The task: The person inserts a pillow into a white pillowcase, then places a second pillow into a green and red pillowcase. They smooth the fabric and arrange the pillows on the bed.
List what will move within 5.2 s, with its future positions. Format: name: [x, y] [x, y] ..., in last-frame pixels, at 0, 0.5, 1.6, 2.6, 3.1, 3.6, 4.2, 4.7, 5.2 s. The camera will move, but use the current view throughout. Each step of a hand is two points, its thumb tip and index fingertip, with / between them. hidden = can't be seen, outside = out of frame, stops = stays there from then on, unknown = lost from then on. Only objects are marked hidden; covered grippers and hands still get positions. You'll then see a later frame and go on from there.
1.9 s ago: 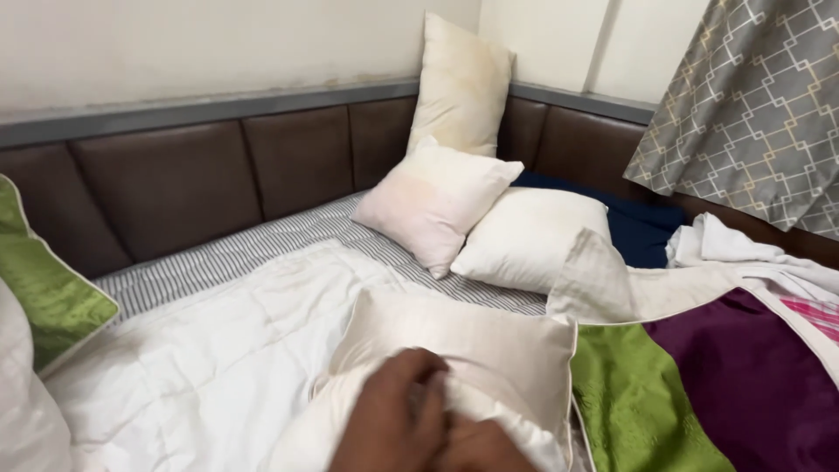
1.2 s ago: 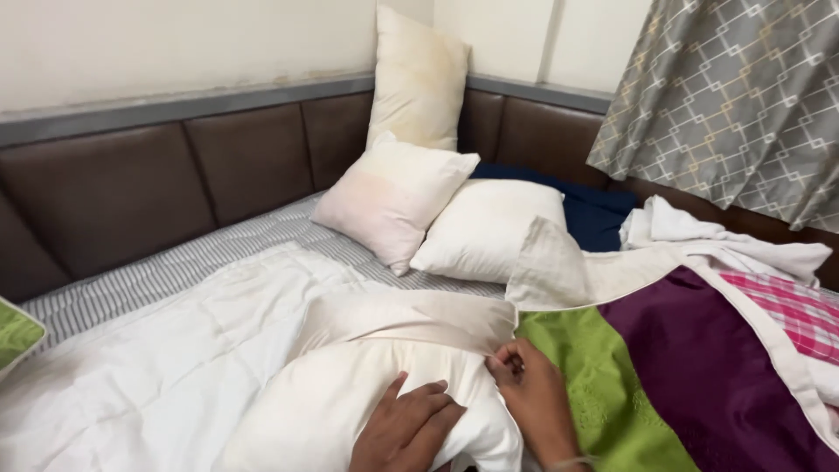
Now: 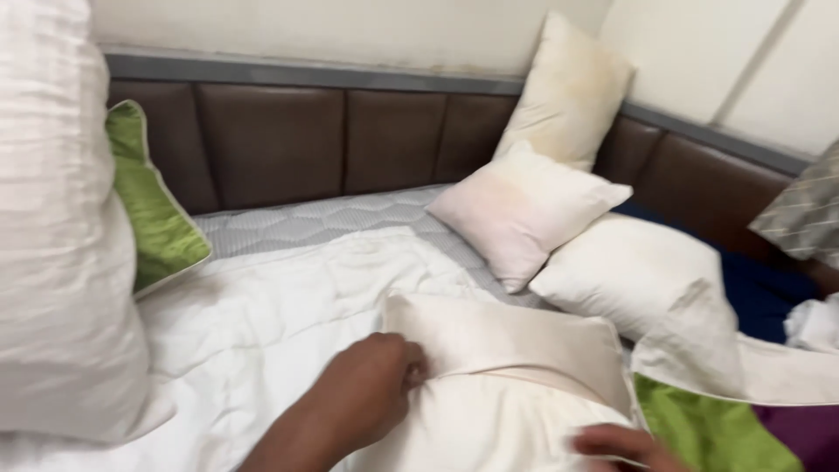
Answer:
white pillow with pink patch: [492, 426] [499, 447] [510, 455] [491, 427] [495, 428] [479, 445] [510, 455] [511, 429] [501, 423]
cream satin pillowcase: [511, 344] [514, 350] [508, 324] [529, 320] [538, 327] [521, 332] [537, 343] [514, 326] [516, 326]
left hand: [397, 382]/[413, 375] [411, 375]/[425, 369] [385, 365]/[389, 357] outside/[616, 446] outside/[593, 470] [574, 453]/[565, 396] [478, 392]/[487, 385] [489, 365]/[465, 326] [436, 354]/[440, 345]
right hand: [605, 463]/[589, 437] outside/[461, 434] outside/[457, 421] [627, 449]/[619, 432] [629, 454]/[597, 403] [617, 455]/[595, 411] outside/[511, 408] outside/[496, 422] outside/[492, 436]

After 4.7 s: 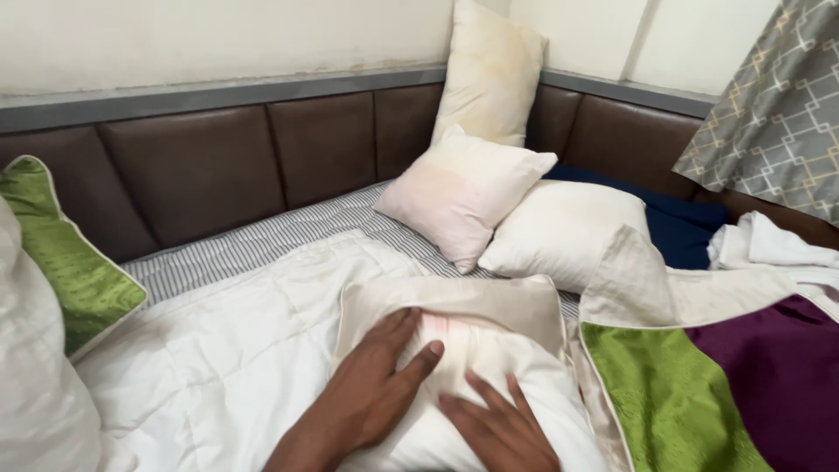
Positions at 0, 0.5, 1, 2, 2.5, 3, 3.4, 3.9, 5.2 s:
cream satin pillowcase: [456, 303] [459, 303] [461, 307] [456, 315] [461, 313] [461, 313] [459, 319] [463, 315] [467, 330]
left hand: [433, 344]/[413, 310] [386, 341]/[389, 332] [391, 336]/[394, 336] [403, 351]/[386, 329] [419, 341]/[415, 358] [387, 348]/[377, 351] [384, 343]/[391, 351] [382, 350]/[401, 313] [435, 357]/[441, 347]
right hand: [462, 461]/[454, 396] [466, 442]/[455, 410] [496, 347]/[510, 341] [513, 360]/[518, 338] [549, 356]/[540, 351] [548, 381]/[541, 354] [558, 393]/[536, 376] [551, 376]/[540, 337] [524, 370]/[509, 364]

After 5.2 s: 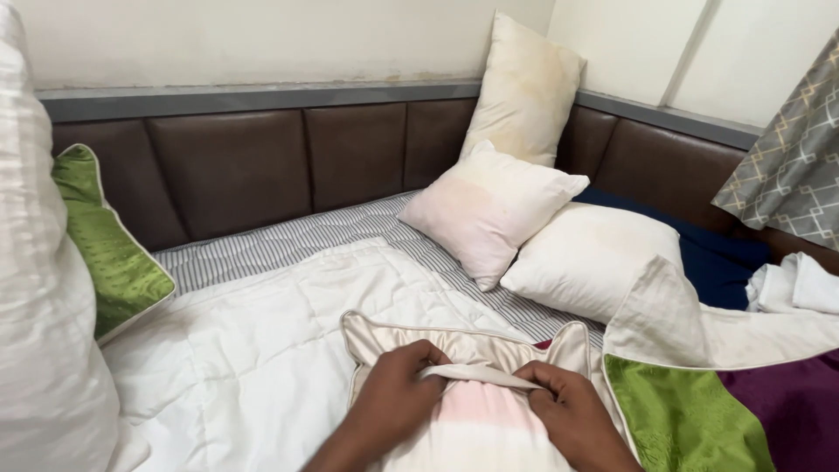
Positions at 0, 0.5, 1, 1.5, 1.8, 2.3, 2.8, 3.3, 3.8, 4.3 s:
white pillow with pink patch: [478, 430] [473, 430] [470, 432] [475, 428] [481, 421] [483, 422] [472, 424] [478, 407] [471, 402] [469, 407]
cream satin pillowcase: [472, 354] [463, 351] [467, 348] [471, 342] [477, 336] [481, 336] [471, 347] [478, 305] stops
left hand: [439, 381]/[446, 370] [384, 387]/[373, 388] [371, 392]/[377, 389] [390, 376]/[385, 360] [380, 368]/[404, 358] [401, 368]/[398, 340] [392, 365]/[392, 369] [396, 340]/[384, 320] [365, 368]/[381, 336] [375, 355]/[380, 343]
right hand: [529, 399]/[514, 391] [550, 414]/[551, 400] [553, 408]/[546, 403] [564, 413]/[563, 403] [581, 399]/[559, 386] [579, 388]/[567, 385] [585, 390]/[554, 380] [564, 375]/[562, 359] [583, 391]/[568, 369] [565, 385]/[561, 369]

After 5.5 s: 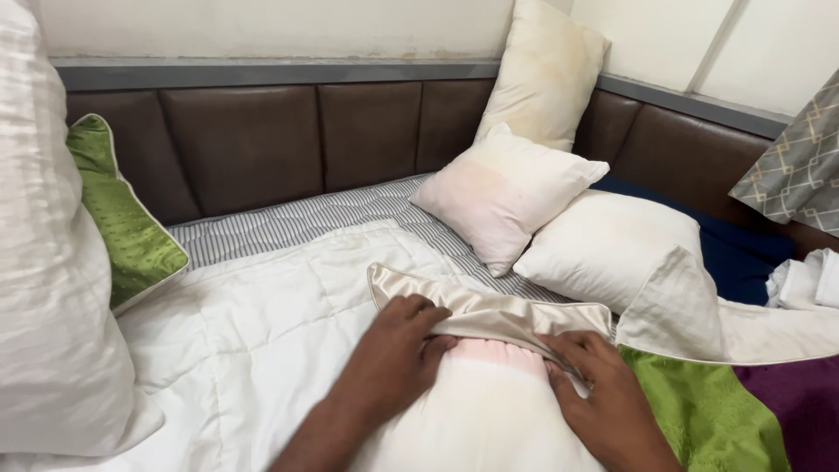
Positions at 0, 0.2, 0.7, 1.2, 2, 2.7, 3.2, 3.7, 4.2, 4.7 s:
white pillow with pink patch: [488, 409] [489, 410] [483, 419] [478, 409] [486, 404] [480, 397] [475, 400] [493, 401] [494, 411] [506, 409]
cream satin pillowcase: [492, 315] [493, 320] [489, 331] [489, 322] [494, 331] [489, 323] [485, 329] [495, 332] [494, 342] [502, 337]
left hand: [450, 347]/[445, 318] [429, 343]/[438, 330] [446, 359]/[443, 341] [416, 344]/[395, 336] [418, 340]/[412, 334] [391, 364]/[405, 327] [386, 367]/[405, 344] [402, 357]/[414, 308] [419, 349]/[436, 338] [435, 357]/[471, 308]
right hand: [551, 373]/[542, 338] [547, 364]/[544, 351] [525, 369]/[535, 354] [539, 370]/[544, 346] [575, 383]/[565, 372] [567, 413]/[569, 374] [554, 401]/[545, 373] [564, 394]/[563, 357] [559, 398]/[547, 376] [563, 388]/[558, 338]

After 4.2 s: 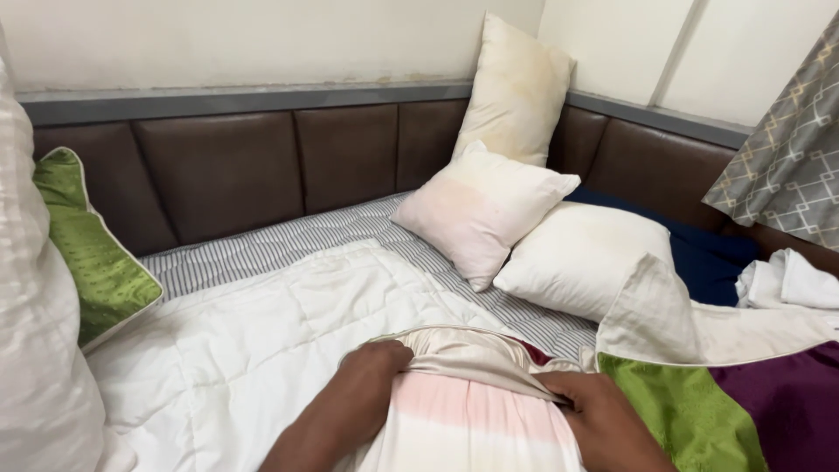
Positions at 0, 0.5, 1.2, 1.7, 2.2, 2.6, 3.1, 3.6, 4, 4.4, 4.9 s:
white pillow with pink patch: [472, 427] [482, 425] [471, 425] [456, 421] [459, 424] [459, 432] [469, 437] [480, 418] [474, 431] [475, 417] [465, 425]
cream satin pillowcase: [469, 357] [476, 352] [474, 368] [470, 356] [463, 347] [464, 350] [469, 350] [476, 339] [473, 360] [464, 346] [461, 356]
left hand: [393, 369]/[411, 356] [408, 377]/[442, 324] [417, 389]/[437, 365] [378, 367]/[378, 361] [371, 389]/[380, 370] [368, 391]/[373, 365] [385, 400]/[415, 381] [388, 372]/[404, 311] [388, 376]/[402, 379] [381, 365]/[377, 343] [372, 401]/[362, 382]
right hand: [536, 409]/[524, 388] [540, 399]/[533, 349] [524, 391]/[508, 375] [552, 431]/[539, 393] [551, 403]/[538, 394] [562, 448]/[539, 398] [545, 400]/[530, 380] [574, 397]/[563, 340] [546, 404]/[530, 380] [547, 392]/[539, 366] [561, 443]/[537, 421]

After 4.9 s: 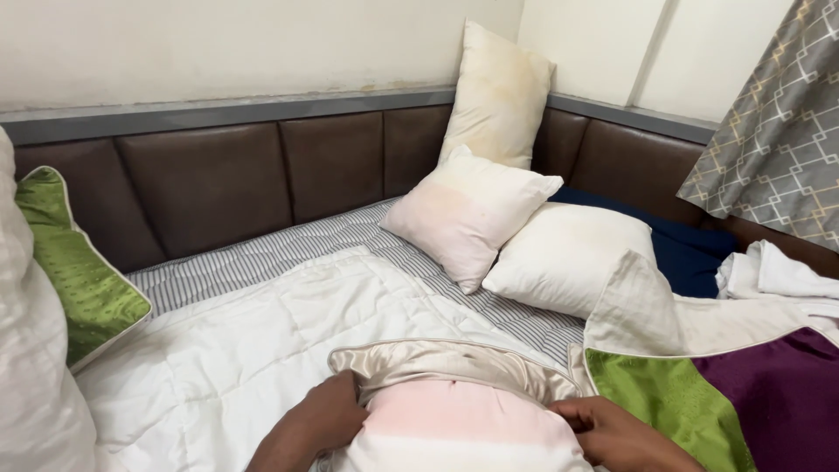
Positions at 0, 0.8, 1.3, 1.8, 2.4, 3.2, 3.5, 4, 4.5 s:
white pillow with pink patch: [459, 430] [475, 418] [475, 422] [465, 432] [467, 430] [456, 425] [452, 422] [459, 431] [471, 425]
cream satin pillowcase: [452, 362] [460, 339] [472, 344] [465, 364] [463, 355] [453, 357] [450, 351] [453, 357] [466, 337]
left hand: [367, 412]/[356, 392] [371, 382]/[370, 348] [385, 390]/[419, 340] [383, 378]/[407, 379] [417, 378]/[434, 340] [384, 374]/[361, 368] [384, 364]/[371, 375] [357, 399]/[359, 393] [363, 370]/[387, 357]
right hand: [553, 442]/[530, 421] [556, 396]/[550, 383] [537, 393]/[525, 337] [544, 392]/[520, 392] [511, 387]/[494, 345] [518, 381]/[536, 377] [522, 380]/[536, 368] [536, 399]/[538, 393] [565, 374]/[548, 363]

